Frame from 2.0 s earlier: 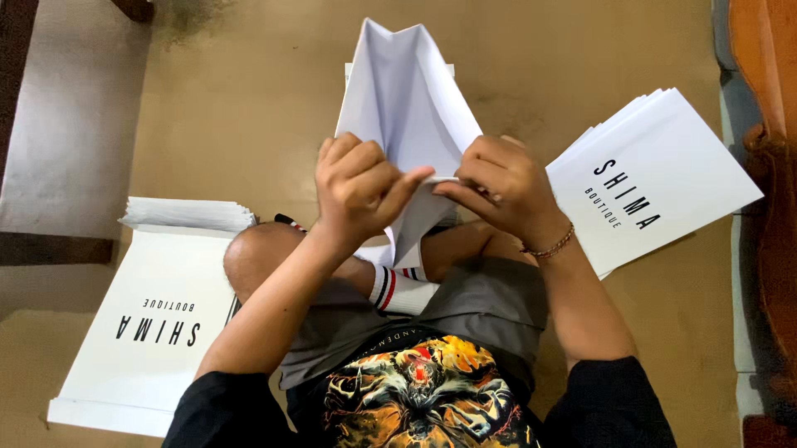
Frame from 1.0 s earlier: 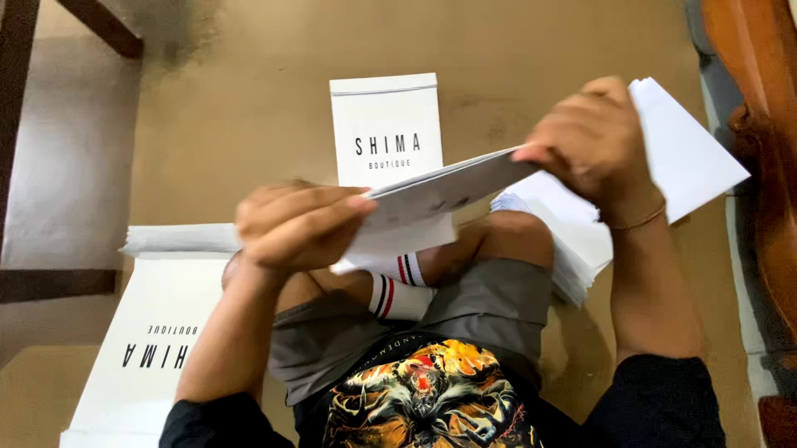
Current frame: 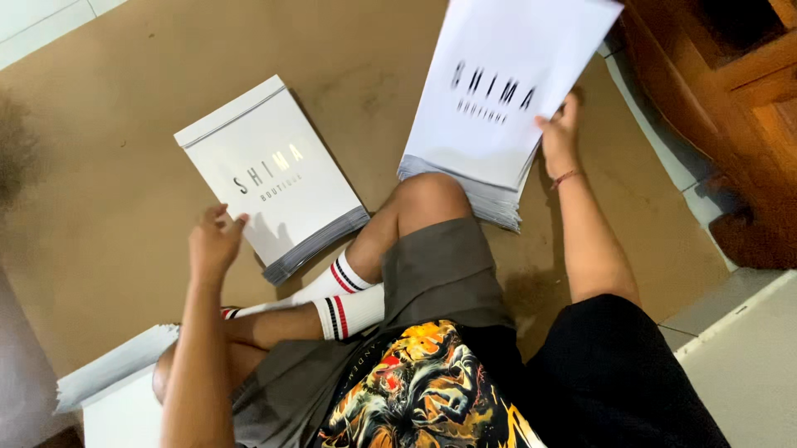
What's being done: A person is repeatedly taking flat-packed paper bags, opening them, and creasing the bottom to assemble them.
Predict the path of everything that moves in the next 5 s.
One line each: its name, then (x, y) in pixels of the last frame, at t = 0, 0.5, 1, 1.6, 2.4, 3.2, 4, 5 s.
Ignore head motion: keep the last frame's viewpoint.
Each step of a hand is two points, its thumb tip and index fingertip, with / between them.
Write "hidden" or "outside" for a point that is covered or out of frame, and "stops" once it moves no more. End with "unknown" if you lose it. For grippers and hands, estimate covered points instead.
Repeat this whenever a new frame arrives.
white SHIMA paper bag: (496, 85) (477, 104) stops
white SHIMA paper bag: (270, 174) (261, 174) (250, 216) (231, 247) (244, 208) (228, 195) (212, 221) (227, 197)
left hand: (242, 217)/(228, 210) (246, 245)/(228, 237) (244, 258)/(213, 226) (189, 230)/(182, 186) (177, 256)/(171, 251) (212, 235)/(218, 245) (157, 209)/(187, 245) (248, 222)/(216, 235)
right hand: (538, 116)/(554, 94) (472, 124)/(487, 95) (286, 141)/(265, 127) (293, 218)/(262, 199) (323, 165)/(340, 158) (228, 216)/(235, 223) (256, 244)/(216, 139) (255, 251)/(298, 214)

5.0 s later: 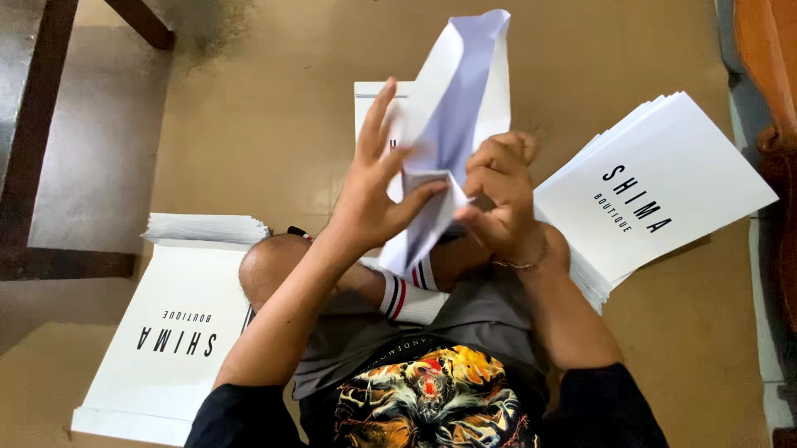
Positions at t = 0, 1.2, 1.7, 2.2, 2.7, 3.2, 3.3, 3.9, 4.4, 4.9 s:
white SHIMA paper bag: (446, 156) (419, 170) (427, 153) (462, 196) (466, 212) (618, 132) (674, 145) (646, 193) stops
white SHIMA paper bag: (374, 118) (374, 118) (374, 118) (374, 118) (374, 118) (374, 118) (374, 118) (417, 149) (406, 176) (361, 195)
left hand: (443, 184)/(409, 179) (373, 154)/(388, 191) (422, 170)/(384, 194) (420, 182)/(427, 162) (394, 210)/(384, 213) (350, 126)/(335, 115) (355, 131)/(354, 131) (353, 195)/(344, 183) (362, 213)/(354, 175) (366, 158)/(369, 156)
right hand: (447, 209)/(480, 200) (446, 210)/(458, 160) (425, 199)/(454, 203) (449, 196)/(442, 163) (536, 173)/(575, 184) (655, 173)/(686, 160) (695, 198)/(735, 186) (625, 228)/(659, 219) (468, 136)/(450, 119) (467, 183)/(441, 177)

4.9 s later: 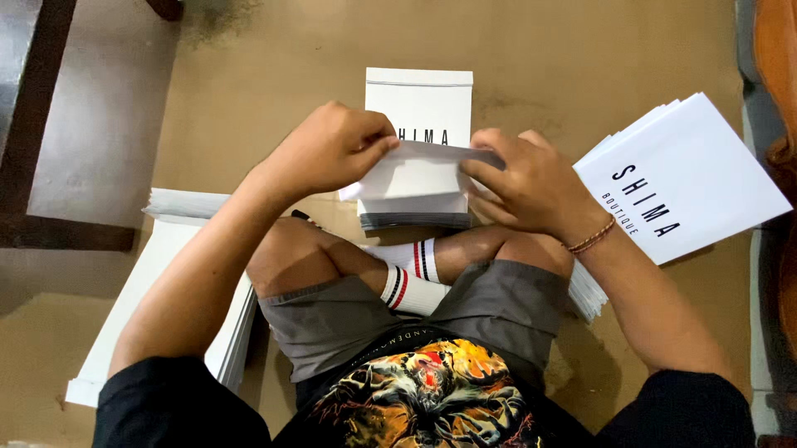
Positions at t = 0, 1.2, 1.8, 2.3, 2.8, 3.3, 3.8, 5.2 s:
white SHIMA paper bag: (417, 172) (435, 152) (418, 141) (447, 164) (447, 134) (490, 139) (475, 143) (458, 154)
left hand: (388, 142)/(390, 141) (386, 181)/(381, 155) (384, 158)/(374, 158) (396, 163)/(415, 181) (443, 188)/(423, 193) (429, 147)/(428, 131) (388, 119)/(392, 115) (457, 223)/(406, 201)
right hand: (486, 174)/(461, 166) (490, 170)/(499, 151) (471, 147)/(469, 149) (472, 210)/(475, 140) (463, 180)/(480, 190) (468, 169)/(457, 155) (513, 161)/(526, 156) (458, 189)/(496, 203)

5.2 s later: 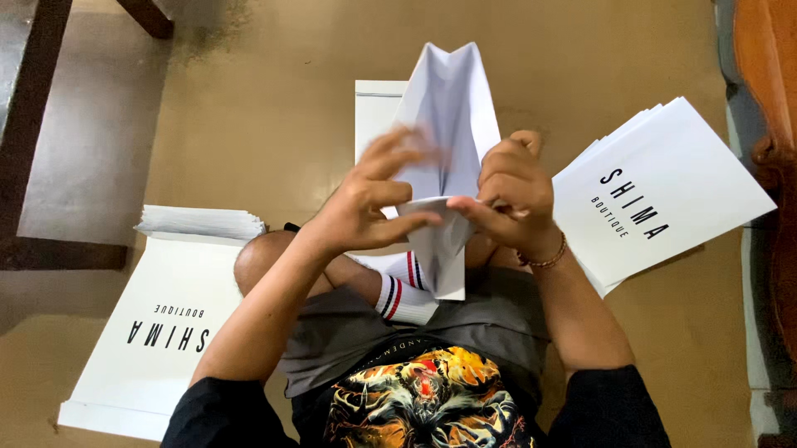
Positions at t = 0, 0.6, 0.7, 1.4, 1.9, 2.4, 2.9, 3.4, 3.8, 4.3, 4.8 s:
white SHIMA paper bag: (442, 168) (463, 195) (468, 197) (677, 156) (639, 218) (648, 203) stops
white SHIMA paper bag: (380, 122) (380, 122) (380, 122) (380, 122) (404, 159) (434, 162) (414, 158) (411, 175) (397, 205) (418, 191) (416, 173)
left hand: (446, 233)/(396, 213) (398, 179)/(405, 182) (398, 179)/(396, 182) (374, 154)/(369, 138) (355, 206)/(338, 186) (351, 202)/(349, 197) (341, 201)/(341, 205) (394, 178)/(393, 122) (378, 151)/(369, 154) (378, 216)/(381, 211) (340, 186)/(351, 175)
right hand: (447, 199)/(485, 213) (528, 160)/(533, 161) (536, 159)/(569, 171) (696, 209)/(738, 201) (644, 262)/(693, 264) (467, 148)/(480, 105) (463, 128)/(472, 53) (485, 153)/(464, 157) (466, 237)/(448, 225) (471, 203)/(504, 186) (496, 182)/(485, 174)

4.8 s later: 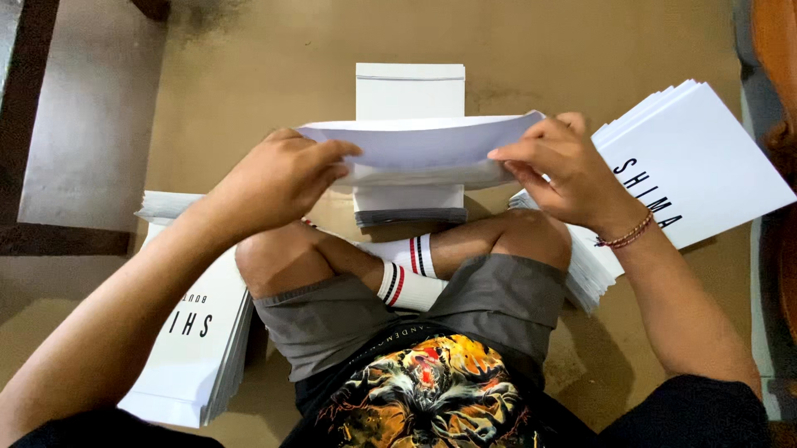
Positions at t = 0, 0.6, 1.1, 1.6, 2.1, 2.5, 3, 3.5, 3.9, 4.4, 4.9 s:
white SHIMA paper bag: (423, 152) (426, 144) (380, 132) (437, 156) (446, 130) (477, 139) (477, 139) (422, 144) (413, 153) (458, 162) (452, 192)
left hand: (343, 169)/(354, 158) (386, 185)/(380, 175) (389, 166)/(395, 165) (383, 151)/(406, 176) (445, 186)/(405, 201) (422, 148)/(421, 118) (390, 135)/(388, 145) (405, 150)/(409, 187) (416, 212)/(419, 172) (433, 178)/(404, 176) (397, 190)/(397, 187)
right hand: (505, 166)/(494, 157) (430, 175)/(416, 165) (439, 162)/(428, 154) (447, 227)/(469, 189) (457, 162)/(490, 190) (464, 167)/(456, 165) (556, 150)/(562, 154) (447, 202)/(470, 141) (441, 190)/(467, 184) (456, 216)/(467, 211) (554, 157)/(561, 164)

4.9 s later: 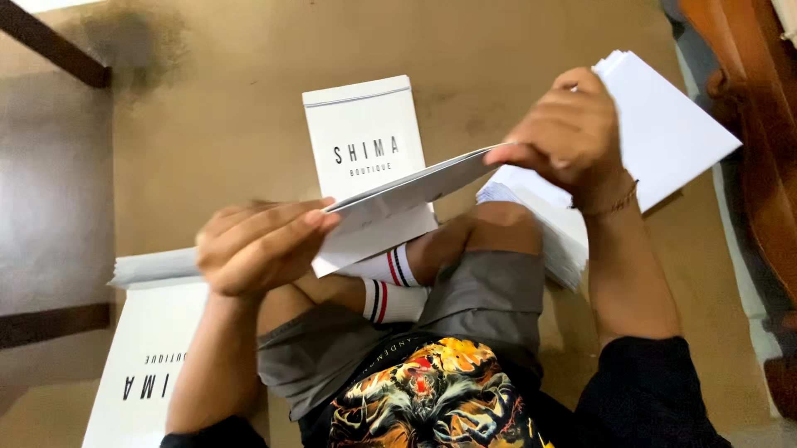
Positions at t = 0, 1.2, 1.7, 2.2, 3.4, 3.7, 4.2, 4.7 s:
white SHIMA paper bag: (398, 205) (602, 157) stops
white SHIMA paper bag: (366, 153) (358, 156) (378, 162) (361, 182) (367, 170) (369, 158) (341, 151) (351, 149)
left hand: (336, 218)/(333, 217) (329, 212)/(311, 199) (321, 211)/(319, 202) (340, 190)/(341, 161) (292, 188)/(297, 173) (330, 207)/(317, 184) (321, 194)/(301, 201) (311, 157)/(332, 181)
right hand: (482, 156)/(495, 160) (619, 209)/(677, 208) (418, 129)/(425, 68) (405, 170)/(366, 139) (456, 153)/(442, 153) (417, 173)/(422, 152) (383, 167)/(389, 170) (379, 179)/(442, 80)

